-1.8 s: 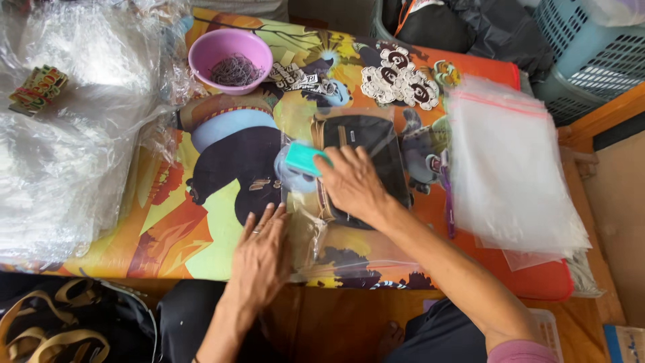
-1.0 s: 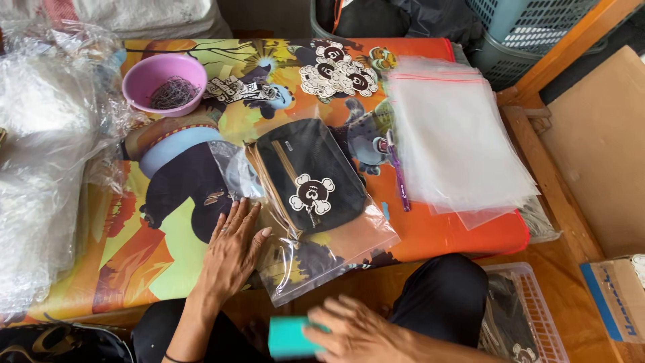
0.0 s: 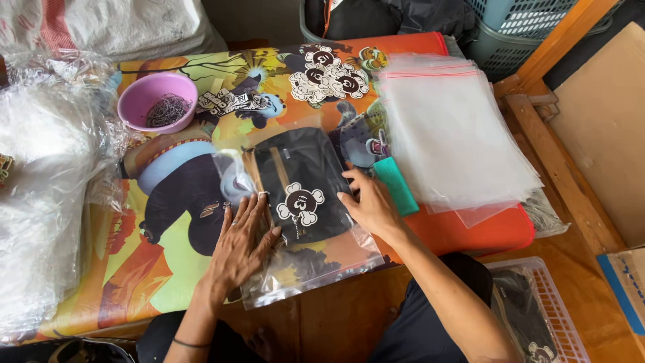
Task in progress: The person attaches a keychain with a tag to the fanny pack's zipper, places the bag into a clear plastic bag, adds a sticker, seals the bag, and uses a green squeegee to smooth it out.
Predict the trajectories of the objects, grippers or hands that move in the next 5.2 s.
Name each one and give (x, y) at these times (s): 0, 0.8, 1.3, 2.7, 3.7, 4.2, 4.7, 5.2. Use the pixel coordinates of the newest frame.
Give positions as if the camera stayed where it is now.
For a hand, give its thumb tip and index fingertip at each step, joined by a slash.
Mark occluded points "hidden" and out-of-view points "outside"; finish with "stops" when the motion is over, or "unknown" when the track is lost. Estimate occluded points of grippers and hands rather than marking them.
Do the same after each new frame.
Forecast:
clear plastic bag with black fanny pack: (300, 202) (302, 191) stops
left hand: (282, 230)/(266, 194) (290, 292)/(285, 263) (270, 284)/(280, 269) (311, 269)/(319, 260) (312, 268)/(320, 261) (311, 266)/(318, 262) (304, 268)/(310, 263) (290, 272)/(295, 267)
right hand: (344, 196)/(345, 175) (333, 278)/(338, 252) (357, 261)/(353, 260) (363, 254)/(364, 253) (346, 254)/(345, 257) (337, 256)/(337, 260) (326, 258)/(329, 263) (319, 258)/(321, 262)

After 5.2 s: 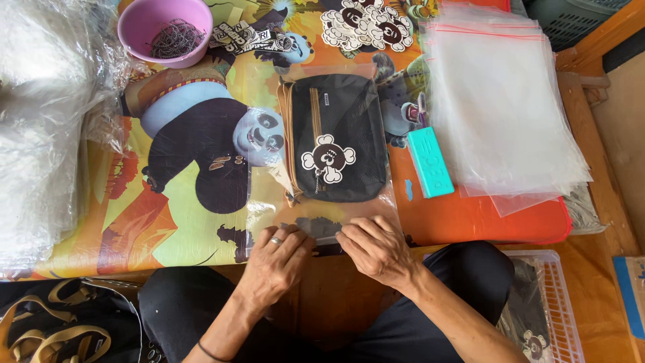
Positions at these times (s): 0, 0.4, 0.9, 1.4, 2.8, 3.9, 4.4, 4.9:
left hand: (306, 243)/(312, 238) (288, 250)/(291, 241) (254, 249)/(265, 243) (248, 253)/(259, 247) (265, 250)/(268, 245) (246, 257)/(258, 245) (278, 259)/(269, 232) (303, 244)/(312, 237)
right hand: (340, 232)/(341, 237) (345, 233)/(343, 235) (349, 231)/(349, 234) (349, 229)/(351, 234) (284, 241)/(286, 247) (312, 241)/(311, 234) (325, 236)/(326, 240) (328, 237)/(330, 243)

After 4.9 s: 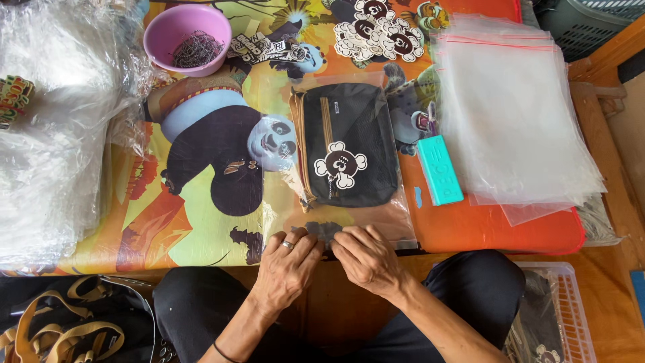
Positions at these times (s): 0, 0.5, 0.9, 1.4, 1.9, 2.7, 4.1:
left hand: (313, 248)/(322, 242) (311, 250)/(319, 241) (337, 240)/(322, 186) (330, 237)/(306, 182) (317, 260)/(310, 239) (286, 254)/(297, 244) (293, 258)/(302, 244)
right hand: (338, 242)/(340, 248) (354, 239)/(354, 243) (411, 186)/(425, 177) (425, 178)/(444, 152) (379, 221)/(392, 204) (331, 263)/(325, 258) (327, 262)/(322, 249)

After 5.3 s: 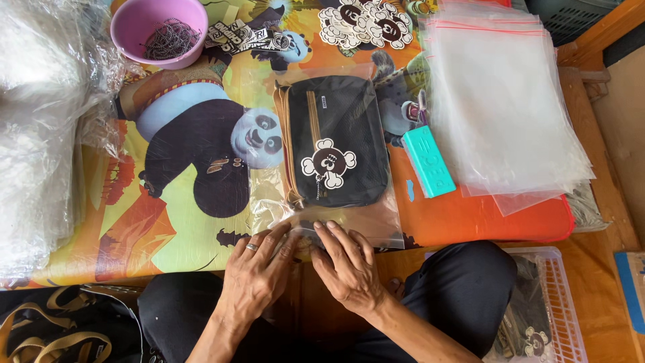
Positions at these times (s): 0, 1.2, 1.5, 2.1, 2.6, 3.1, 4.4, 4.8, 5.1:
clear plastic bag with black fanny pack: (329, 157) (326, 158) (327, 157) (330, 161) (330, 161) (332, 161) (327, 153) (322, 122) (324, 124)
left hand: (287, 250)/(298, 227) (292, 245)/(288, 224) (277, 256)/(291, 238) (273, 264)/(283, 251) (281, 262)/(286, 252) (276, 268)/(285, 250) (297, 211)/(301, 179) (277, 182)/(299, 134) (278, 194)/(281, 161)
right hand: (319, 252)/(315, 250) (328, 280)/(325, 253) (332, 273)/(335, 243) (350, 275)/(356, 252) (367, 269)/(369, 244) (371, 268)/(381, 242) (362, 187)/(371, 154) (353, 151)/(361, 129) (347, 209)/(364, 149)

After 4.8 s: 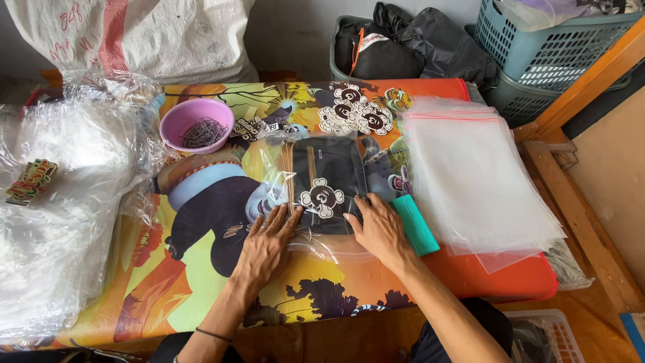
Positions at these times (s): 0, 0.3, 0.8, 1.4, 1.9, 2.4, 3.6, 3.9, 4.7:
small black and white text sticker: hidden hidden hidden hidden hidden (247, 113) (339, 233) (345, 251) (346, 251)
left hand: (283, 246)/(303, 204) (284, 256)/(287, 227) (271, 270)/(280, 248) (272, 272)/(279, 248) (275, 273)/(277, 253) (289, 273)/(273, 254) (321, 255)/(307, 221) (333, 258)/(329, 257) (333, 267)/(333, 268)
right hand: (349, 217)/(356, 199) (345, 268)/(357, 216) (373, 262)/(373, 259) (321, 137)/(326, 139) (245, 130)/(248, 122) (240, 123)/(247, 120) (350, 239)/(346, 230) (352, 241)/(354, 221) (339, 257)/(346, 232)

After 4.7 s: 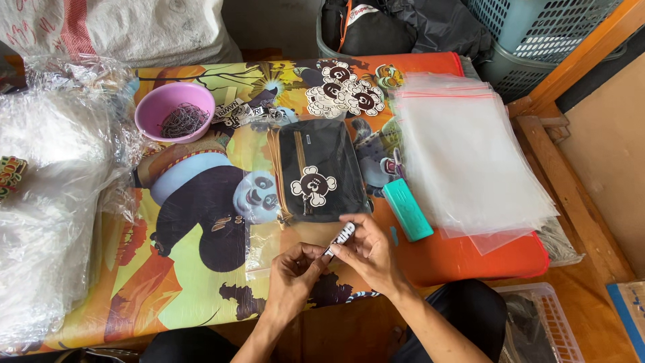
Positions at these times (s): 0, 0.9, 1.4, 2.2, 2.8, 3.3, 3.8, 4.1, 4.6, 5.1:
small black and white text sticker: (340, 241) (356, 223) (355, 222) (317, 267) (319, 215) (313, 195) (314, 191) (307, 191) (322, 164) (323, 162)
left hand: (327, 257)/(327, 258) (301, 268)/(298, 254) (286, 260)/(296, 257) (286, 256)/(294, 256) (288, 261)/(304, 246) stops
right hand: (333, 248)/(339, 221) (366, 230)/(368, 226) (367, 229)/(368, 225) (321, 291)/(318, 281) (325, 241)/(310, 227) (320, 246)/(306, 198) (326, 226)/(309, 206) (311, 230)/(303, 204) (306, 195)/(327, 169) (297, 197)/(327, 169)

